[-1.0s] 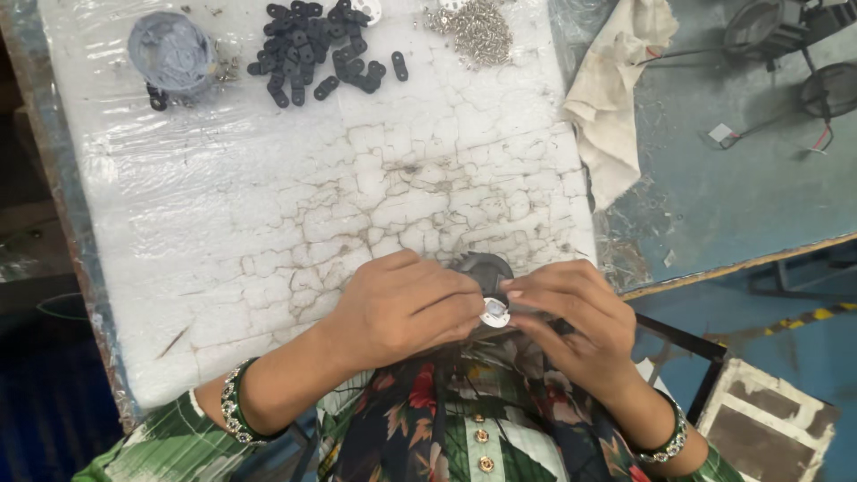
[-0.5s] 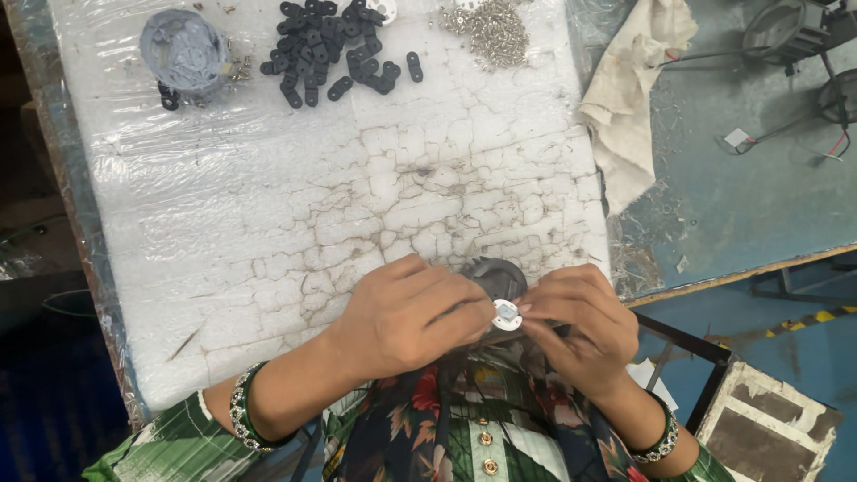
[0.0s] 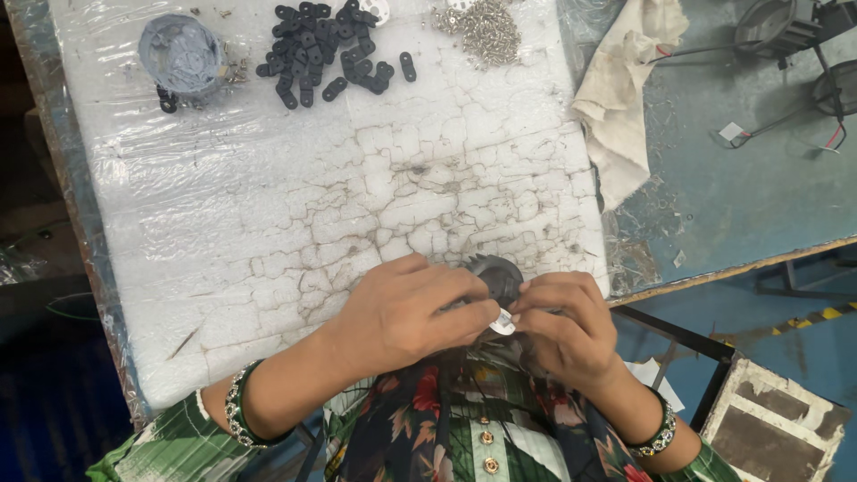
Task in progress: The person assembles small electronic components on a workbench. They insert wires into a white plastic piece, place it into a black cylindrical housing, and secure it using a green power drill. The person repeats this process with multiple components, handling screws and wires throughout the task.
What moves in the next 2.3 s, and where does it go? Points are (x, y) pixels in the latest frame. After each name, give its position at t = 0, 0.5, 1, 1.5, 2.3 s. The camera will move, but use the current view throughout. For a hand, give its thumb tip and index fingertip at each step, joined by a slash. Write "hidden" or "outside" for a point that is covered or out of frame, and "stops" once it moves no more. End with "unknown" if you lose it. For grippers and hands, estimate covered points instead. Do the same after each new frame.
small white round LED disc: (502, 321) (500, 309) (503, 298) (500, 302) (498, 293)
left hand: (479, 327)/(490, 310) (480, 316)/(477, 301) (490, 307)/(480, 298) (489, 306)/(479, 297) (482, 312)/(491, 288)
right hand: (518, 312)/(520, 315) (508, 308)/(524, 302) (519, 308)/(523, 300) (515, 311)/(516, 306) (507, 301)/(507, 297)

